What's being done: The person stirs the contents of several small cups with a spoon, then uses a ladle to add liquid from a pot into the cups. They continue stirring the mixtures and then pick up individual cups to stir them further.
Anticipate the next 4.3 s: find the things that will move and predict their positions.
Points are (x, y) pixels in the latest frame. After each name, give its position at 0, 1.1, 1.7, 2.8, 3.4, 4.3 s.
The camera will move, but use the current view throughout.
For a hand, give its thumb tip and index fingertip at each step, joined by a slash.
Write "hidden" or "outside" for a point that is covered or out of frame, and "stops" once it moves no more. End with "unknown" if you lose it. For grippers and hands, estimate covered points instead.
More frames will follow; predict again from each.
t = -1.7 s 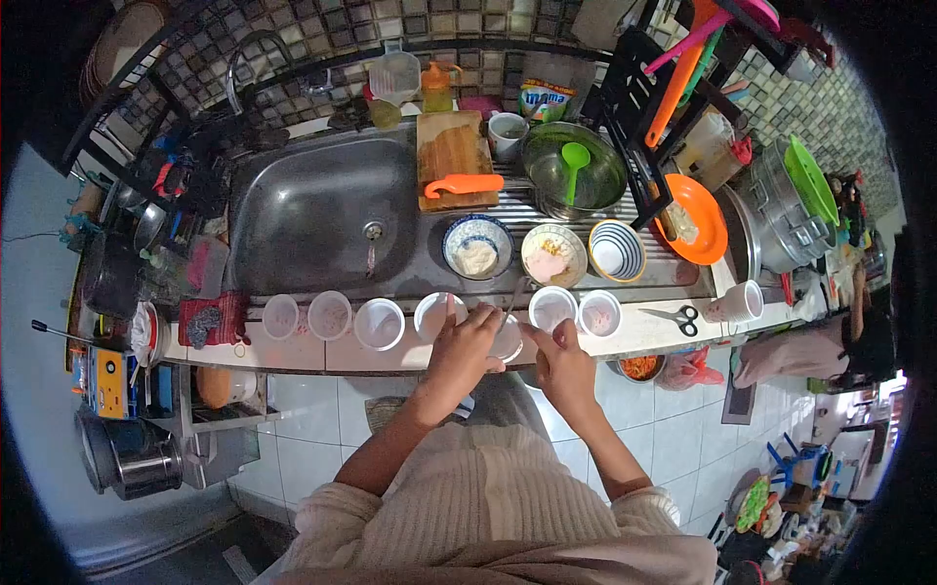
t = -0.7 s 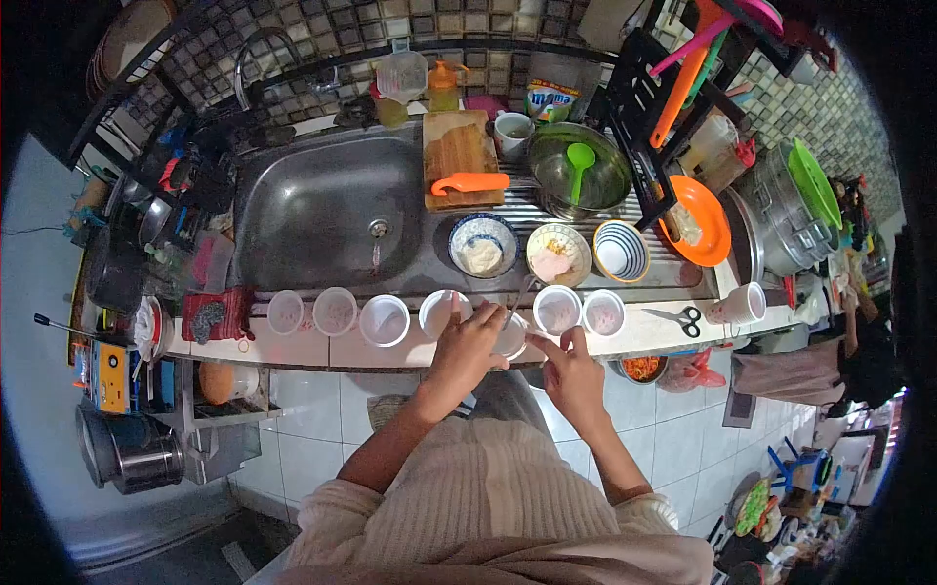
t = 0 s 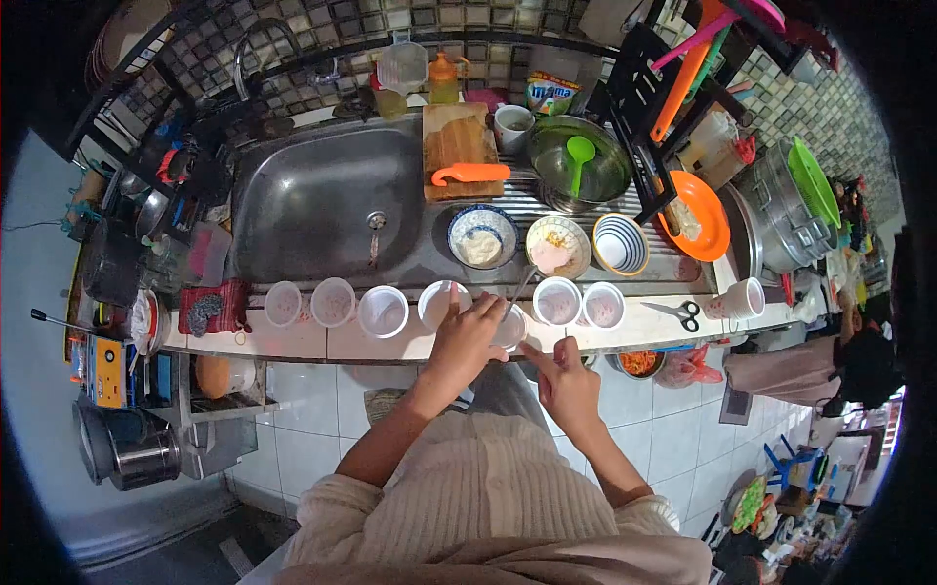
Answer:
right hand: (549, 374)/(528, 344) (546, 344)/(527, 311) (545, 379)/(527, 348) (550, 368)/(533, 338) (553, 349)/(533, 316) (547, 346)/(533, 310)

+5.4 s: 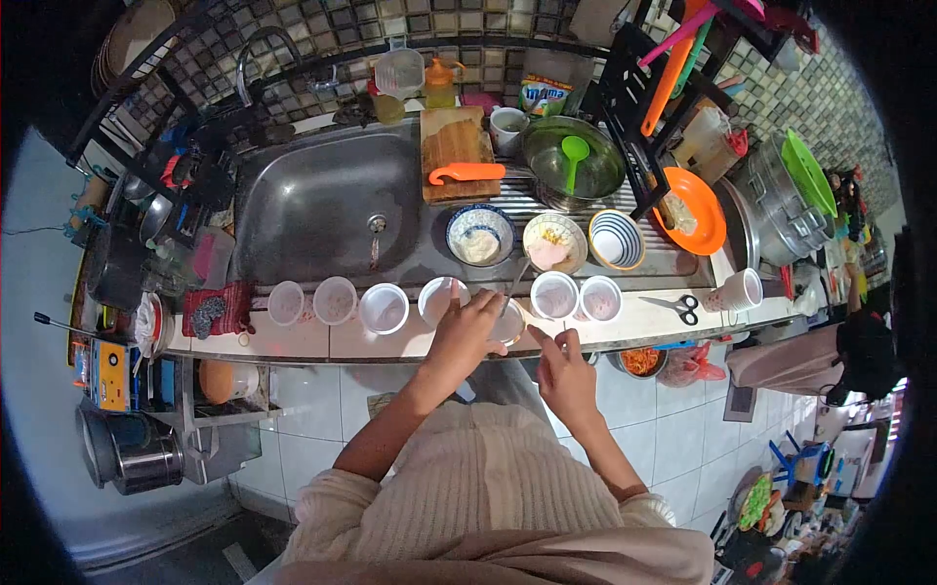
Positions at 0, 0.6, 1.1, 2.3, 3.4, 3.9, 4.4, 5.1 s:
translucent white plastic cup: (507, 322) (508, 322) (505, 320) (502, 322) (555, 163) (558, 167) (548, 168) (508, 266)
metal spoon: (515, 284) (515, 284) (515, 284) (503, 287) (532, 126) (535, 128) (523, 125) (507, 223)
green plastic ladle: (572, 158) (572, 158) (572, 158) (589, 150) (611, 149) (596, 149) (584, 147) (567, 162)
left hand: (503, 351)/(499, 297) (503, 353)/(500, 296) (502, 349)/(500, 298) (504, 356)/(494, 294) (571, 190)/(535, 150) (569, 187)/(532, 154) (562, 191)/(524, 155) (514, 301)/(502, 235)
right hand: (547, 365)/(533, 328) (572, 333)/(565, 302) (612, 232)/(611, 218) (601, 152)/(600, 144) (647, 150)/(649, 147) (651, 149)/(652, 143) (647, 168)/(653, 166) (620, 193)/(655, 167)

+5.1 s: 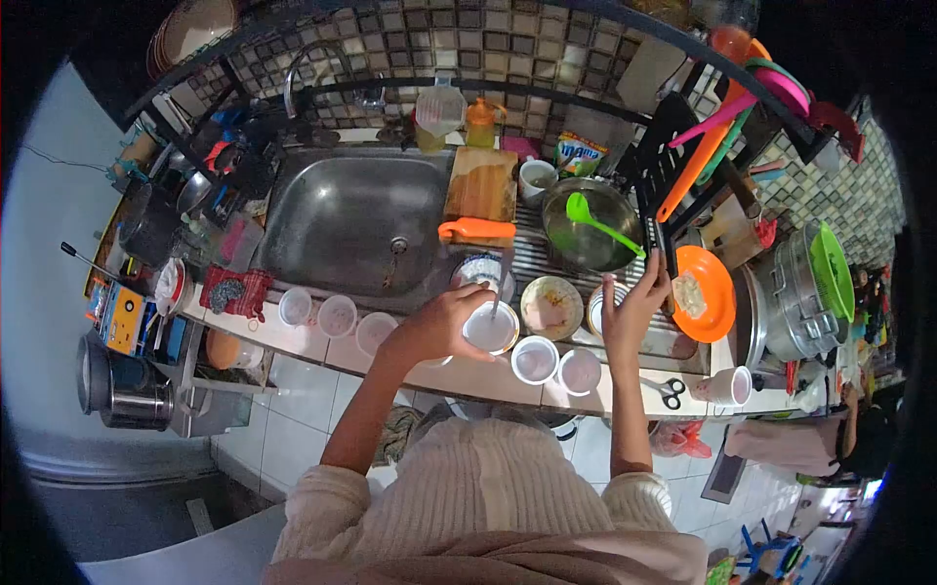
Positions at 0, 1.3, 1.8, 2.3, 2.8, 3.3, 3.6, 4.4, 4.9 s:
translucent white plastic cup: (490, 328) (479, 352) (486, 353) stops
metal spoon: (501, 287) (478, 368) (487, 357) (481, 356) (477, 352) (510, 323) (516, 345) stops
left hand: (488, 361)/(492, 298) (470, 381)/(474, 323) (476, 378)/(486, 328) stops
right hand: (619, 275)/(660, 256) (492, 377)/(494, 371) (497, 362)/(499, 355) (485, 356)/(487, 350) (484, 357)/(484, 351) (502, 334)/(522, 312) (526, 380)/(543, 349) (536, 371)/(540, 341) (501, 407)/(493, 378)

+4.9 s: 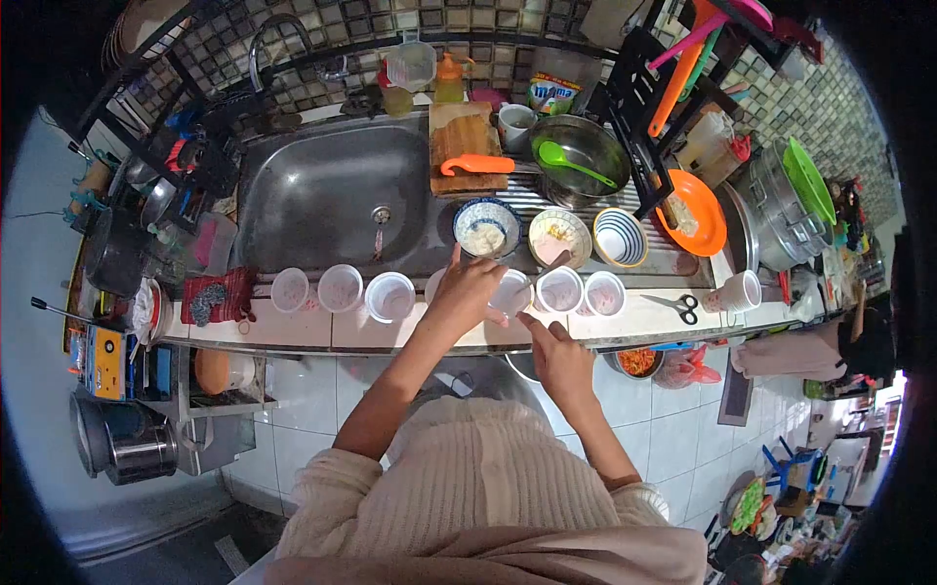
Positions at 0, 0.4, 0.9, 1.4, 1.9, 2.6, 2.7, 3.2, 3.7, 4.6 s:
left hand: (499, 324)/(503, 269) (500, 326)/(502, 270) (501, 326)/(504, 268) (500, 327)/(505, 269) (500, 326)/(503, 267) (443, 334)/(432, 291) (411, 352)/(398, 318) (395, 333)/(385, 321) (416, 314)/(418, 301) (511, 328)/(515, 301)
right hand: (539, 345)/(526, 315) (540, 344)/(529, 313) (543, 344)/(533, 309) (548, 345)/(540, 307) (547, 338)/(545, 305) (585, 345)/(589, 351) (600, 347)/(609, 356) (661, 278)/(668, 263) (625, 227)/(628, 227) (580, 269)/(584, 254)

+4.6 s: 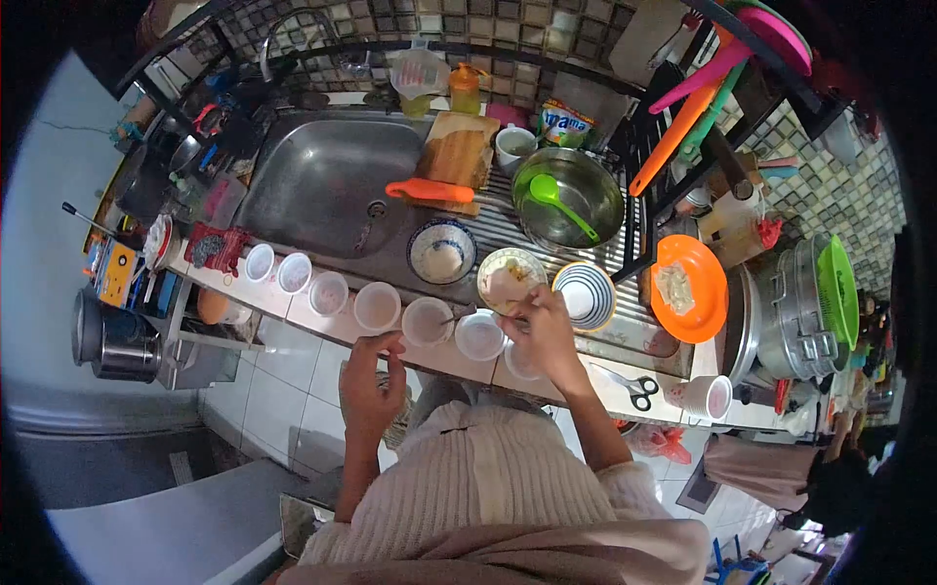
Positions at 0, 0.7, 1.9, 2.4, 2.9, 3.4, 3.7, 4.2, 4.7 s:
translucent white plastic cup: (479, 336) (478, 367) (376, 179) (499, 143) (334, 185) (265, 308) (255, 310) (257, 308) (264, 305)
metal spoon: (457, 316) (457, 316) (457, 316) (457, 316) (457, 316) (446, 308) (424, 327) (423, 332) (480, 269)
green plastic ladle: (558, 203) (558, 203) (568, 186) (573, 197) (570, 198) stops
left hand: (390, 359)/(395, 337) (508, 399)/(480, 332) (393, 199)/(365, 135) (504, 163)/(493, 106) (354, 204)/(312, 141) (277, 317)/(243, 272) (266, 320)/(234, 276) (258, 326)/(233, 276) (263, 322)/(241, 271)
right hand: (507, 320)/(518, 306) (531, 347)/(530, 345) (571, 181)/(578, 185) (587, 191)/(585, 196) (566, 244)/(596, 218) (454, 317)/(462, 303) (442, 349)/(437, 336) (451, 362)/(450, 358) (541, 274)/(551, 272)

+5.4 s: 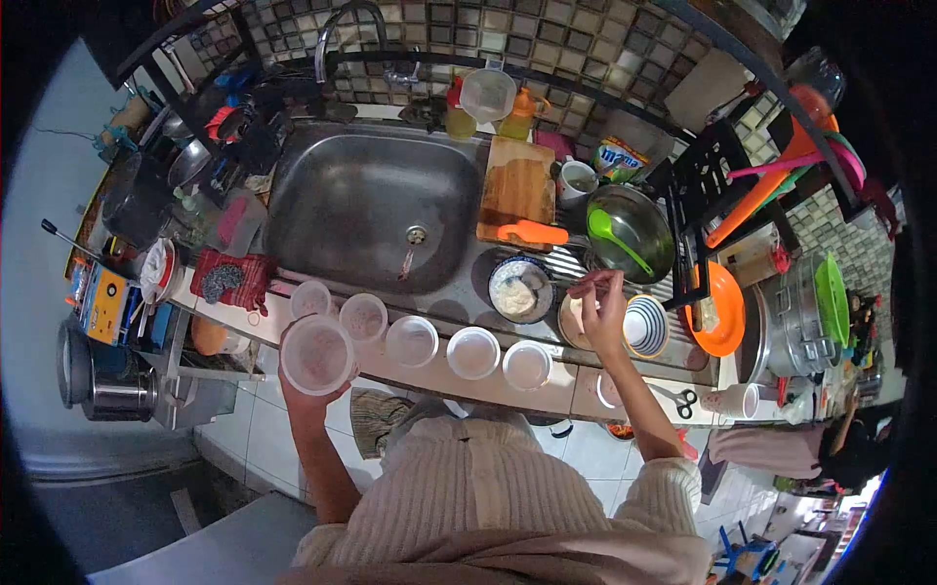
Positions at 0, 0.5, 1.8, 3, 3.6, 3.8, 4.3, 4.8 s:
translucent white plastic cup: (318, 355) (328, 354) (478, 366) (563, 268) (594, 250) (606, 246) (616, 252) (625, 240)
metal spoon: (556, 285) (562, 284) (506, 381) (604, 249) (631, 224) (642, 217) (647, 228) hidden
green plastic ladle: (615, 238) (615, 238) (615, 238) (620, 224) (631, 239) (646, 240) (674, 249) (675, 237)
left hand: (351, 378)/(304, 321) (362, 380)/(316, 323) (482, 400)/(467, 333) (586, 299)/(557, 246) (611, 279)/(587, 234) (622, 272)/(599, 229) (631, 275)/(601, 237) (642, 263)/(612, 223)
right hand: (586, 282)/(592, 280) (601, 280)/(609, 275) (555, 430)/(562, 433) (646, 247)/(650, 241) (677, 247)/(673, 255) (691, 254)/(686, 259) (723, 267)/(717, 276) (722, 271)/(718, 275)

